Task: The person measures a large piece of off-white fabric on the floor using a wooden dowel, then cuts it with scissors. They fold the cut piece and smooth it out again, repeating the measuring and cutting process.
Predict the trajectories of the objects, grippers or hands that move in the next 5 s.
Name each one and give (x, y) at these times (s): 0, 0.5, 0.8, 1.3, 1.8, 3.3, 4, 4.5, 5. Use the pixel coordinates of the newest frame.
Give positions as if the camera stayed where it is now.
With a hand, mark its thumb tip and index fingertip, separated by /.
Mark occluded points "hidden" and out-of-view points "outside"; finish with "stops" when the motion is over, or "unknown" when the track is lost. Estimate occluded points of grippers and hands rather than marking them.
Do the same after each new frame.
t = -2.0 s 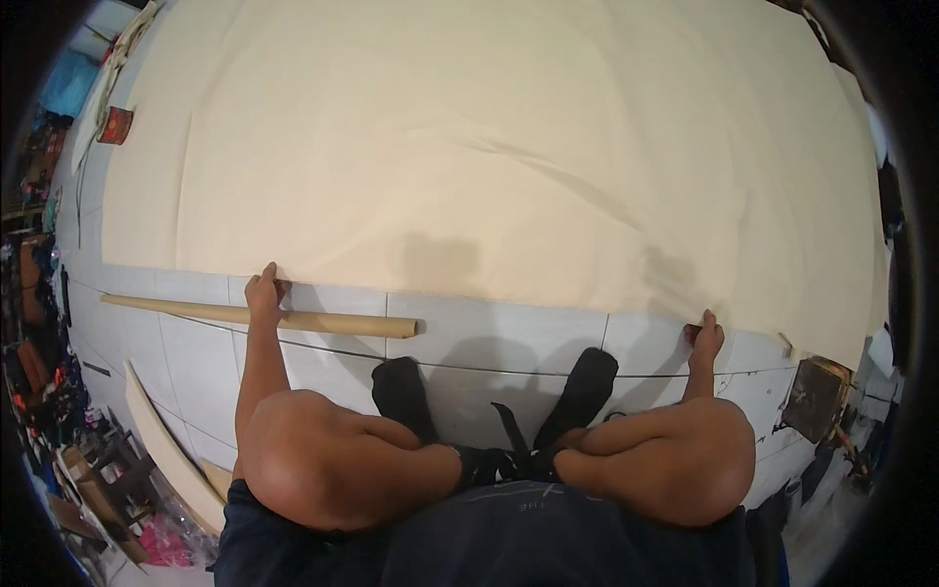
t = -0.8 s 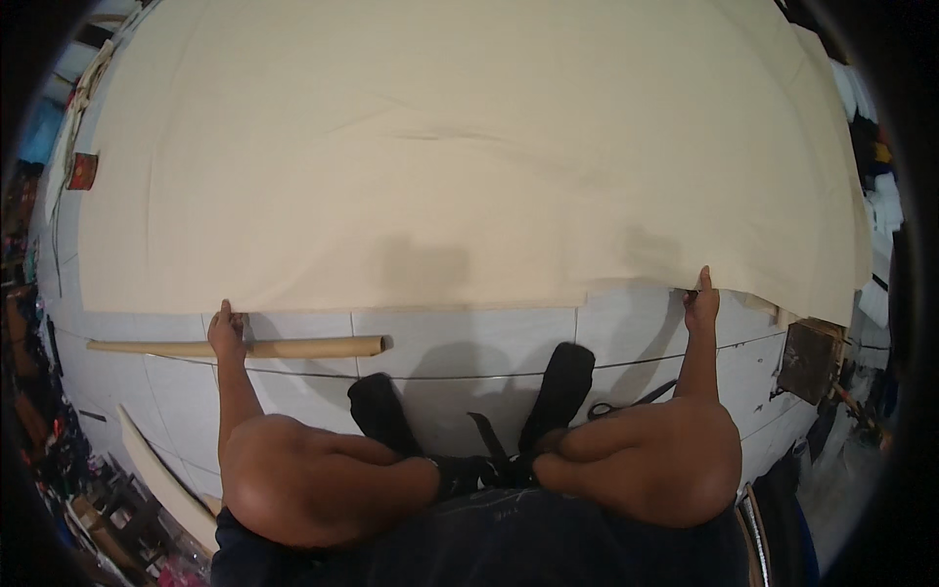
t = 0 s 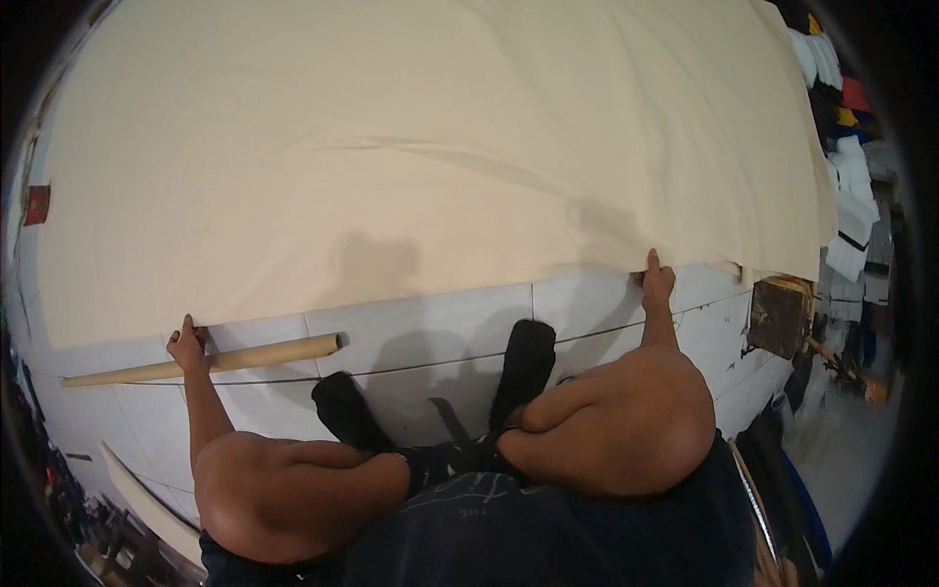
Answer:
large off-white fabric: (428, 154) (394, 144) (379, 121) (297, 127) (273, 122) stops
long tan dowel-like tube: (214, 362) (214, 362) (214, 362) (214, 362) (182, 366) outside (203, 20) (165, 47) outside
left hand: (194, 315)/(195, 311) (255, 281)/(224, 260) (260, 279)/(229, 258) (272, 282)/(236, 257) (186, 348)/(180, 368) (196, 268)/(166, 273) (193, 177)/(162, 193) (203, 184)/(174, 199) (210, 189)/(179, 201)
right hand: (607, 389)/(608, 391) (638, 309)/(649, 306) (602, 151)/(621, 134) (607, 133)/(624, 118) (435, 317)/(418, 287) (393, 9)/outside (292, 19)/(285, 3) (257, 13)/(248, 1) outside

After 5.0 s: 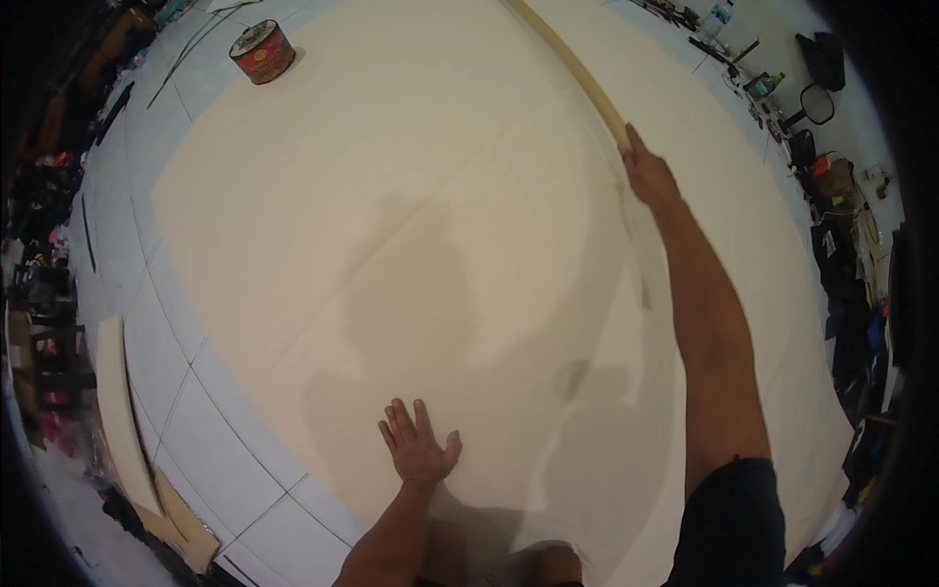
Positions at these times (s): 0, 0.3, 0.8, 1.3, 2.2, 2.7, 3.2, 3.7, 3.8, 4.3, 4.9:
long tan dowel-like tube: (580, 73) (560, 159) (576, 140) (655, 366) (659, 494) (708, 524) (426, 516) (404, 498) (387, 468) (273, 505) (504, 383)
left hand: (449, 435)/(412, 405) (449, 437)/(411, 408) (445, 435)/(409, 406) (439, 418)/(402, 390) (402, 516)/(385, 492) (408, 519)/(388, 490) (382, 514)/(363, 492) (339, 502)/(314, 485) (340, 505)/(314, 488) (339, 506)/(315, 490) (377, 449)/(338, 424)
right hand: (619, 159)/(626, 137) (661, 322)/(669, 293) (628, 276)/(635, 245) (610, 536)/(630, 522) (602, 585)/(619, 575) (622, 579)/(643, 573) (504, 576)/(510, 562) (521, 557)/(532, 535) (510, 529)/(519, 505) (378, 520)/(371, 494) (579, 504)/(593, 484)

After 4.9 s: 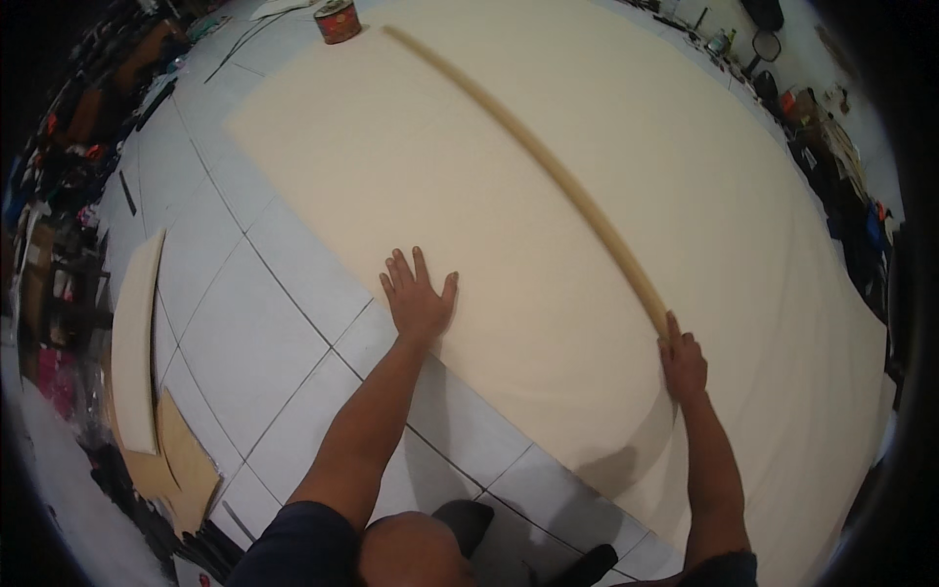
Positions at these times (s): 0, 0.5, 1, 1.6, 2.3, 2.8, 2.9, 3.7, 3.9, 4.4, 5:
long tan dowel-like tube: (569, 186) (673, 249) (774, 371) (706, 321) (755, 367) (470, 474) (469, 473) (380, 377) (354, 351) (386, 359) (386, 359)
left hand: (452, 276)/(413, 248) (437, 274)/(401, 247) (475, 336)/(441, 302) (481, 378)/(457, 329) (479, 386)/(470, 334) (397, 422)/(392, 419) (379, 414)/(376, 416) (316, 325)/(315, 321) (320, 331)/(315, 304) (504, 384)/(509, 343) (638, 507)/(659, 471)
right hand: (664, 344)/(672, 312) (686, 372)/(704, 345) (716, 487)/(738, 477) (688, 482)/(710, 463) (704, 479)/(727, 463) (533, 532)/(534, 500) (533, 525)/(536, 495) (614, 585)/outside (608, 577)/(610, 579) (687, 478)/(711, 461) (689, 495)/(710, 483)

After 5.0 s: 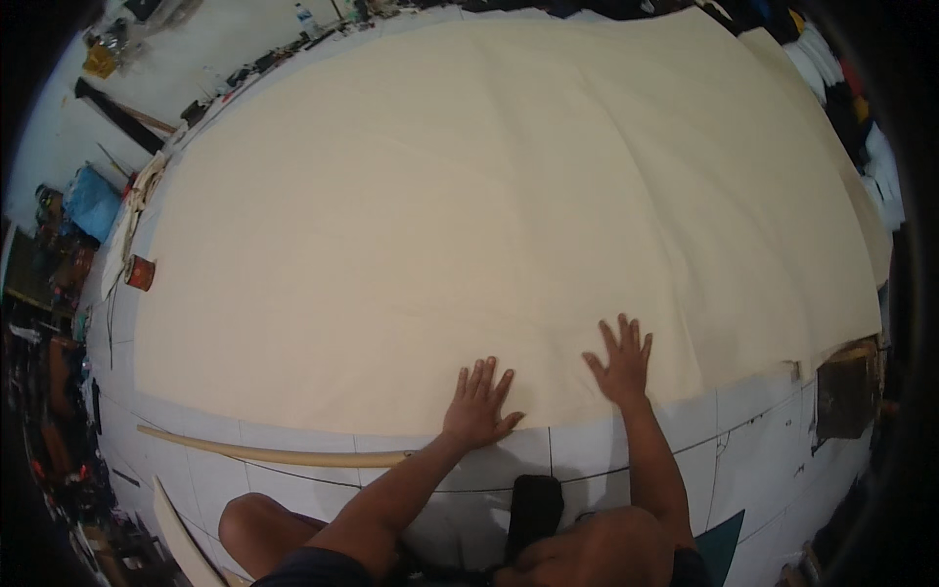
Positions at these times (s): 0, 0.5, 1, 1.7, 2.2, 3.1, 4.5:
large off-white fabric: (491, 220) (491, 220) (532, 314) (539, 323) (538, 330) (541, 327) (538, 312)
large black scissors: hidden (624, 508) (625, 513) (632, 524) (570, 482) (565, 457) (551, 437)
left hand: (521, 414)/(509, 370) (534, 433)/(542, 415) (544, 418)/(544, 411) (537, 425)/(541, 417) stops
right hand: (589, 355)/(606, 323) (614, 438)/(628, 436) (587, 523)/(604, 527) (543, 539)/(555, 530) (549, 513)/(556, 507) (529, 499)/(537, 494) (540, 474)/(549, 484)

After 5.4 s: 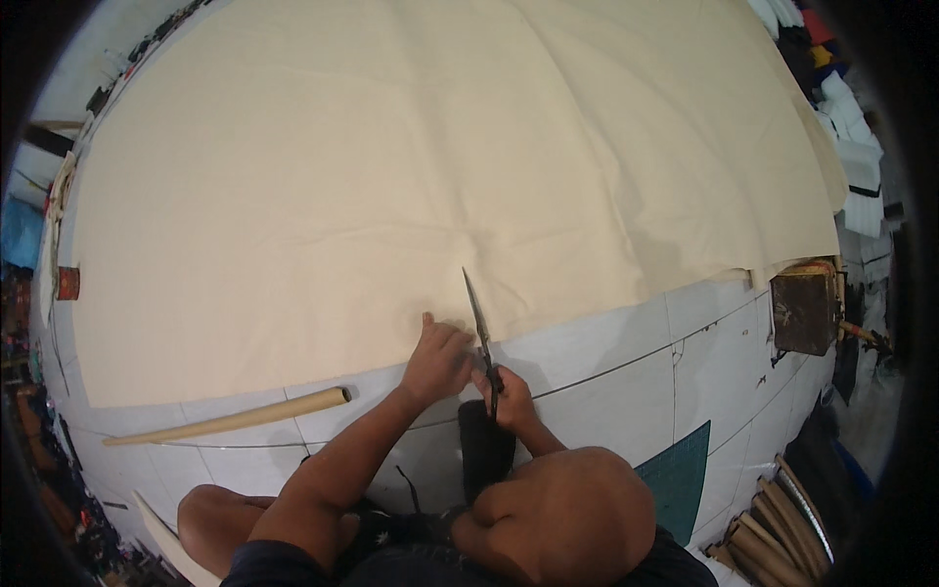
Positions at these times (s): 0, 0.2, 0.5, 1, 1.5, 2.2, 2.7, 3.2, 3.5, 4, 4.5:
large off-white fabric: (440, 179) (443, 181) (439, 179) (442, 164) (441, 154) (434, 147) (443, 150) (438, 143) (430, 135) (421, 145) (421, 146)
large black scissors: (483, 340) (478, 328) (476, 309) (465, 277) (459, 256) (453, 250) (444, 217) (438, 189) (431, 173) (426, 136) (420, 104)
left hand: (467, 362)/(470, 342) (466, 369)/(471, 339) (463, 372)/(468, 343) (459, 374)/(467, 346) (461, 376)/(467, 342) (482, 379)/(477, 336) (473, 378)/(481, 334) (476, 380)/(481, 341) (475, 381)/(481, 341) (479, 384)/(482, 345) (482, 384)/(487, 342)
right hand: (475, 377)/(486, 391) (471, 360)/(479, 374) (467, 342)/(477, 357) (456, 306)/(471, 332) (450, 280)/(469, 308) (440, 268)/(457, 295) (430, 234)/(447, 270) (424, 199)/(440, 240) (418, 185)/(435, 223) (409, 142)/(427, 173) (404, 110)/(421, 138)

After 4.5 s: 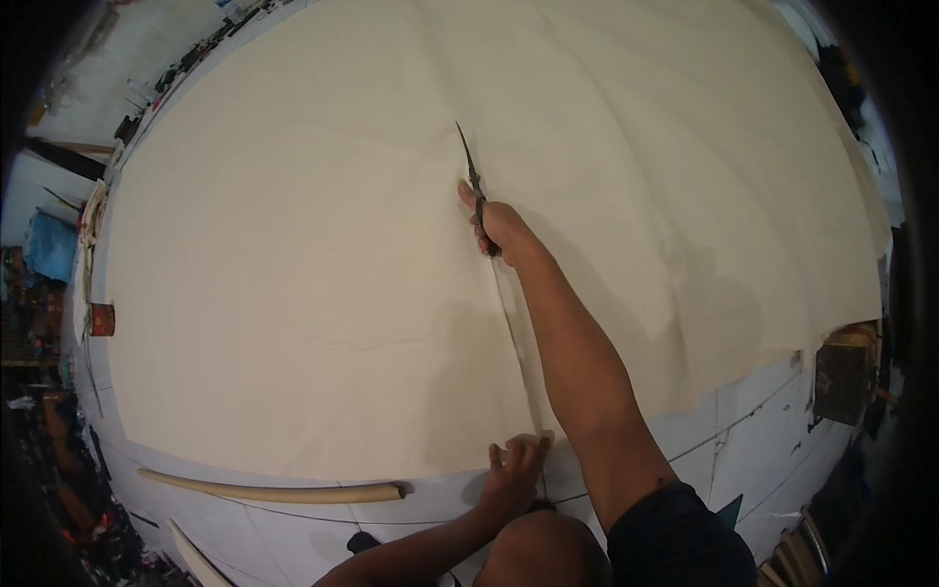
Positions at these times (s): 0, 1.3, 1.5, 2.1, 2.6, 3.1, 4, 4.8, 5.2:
large off-white fabric: (477, 227) (468, 208) (474, 201) (459, 147) (459, 161) (455, 151) (451, 145) (428, 84) (422, 72)
large black scissors: (477, 188) (458, 153) (463, 151) (466, 143) (464, 146) (453, 113) (429, 55) stops
left hand: (533, 480)/(542, 442) (479, 236)/(431, 196) (486, 238)/(442, 199) (496, 252)/(452, 215) (498, 275)/(452, 240) (495, 272)/(453, 241) (495, 279)/(451, 246) (412, 71)/(388, 62) (415, 72)/(390, 65)
right hand: (460, 196)/(479, 228) (440, 153)/(457, 179) (450, 155)/(462, 186) (456, 157)/(462, 182) (454, 162)/(472, 186) (442, 123)/(460, 150) (417, 63)/(434, 84) (418, 63)/(435, 85) (415, 55)/(428, 76)

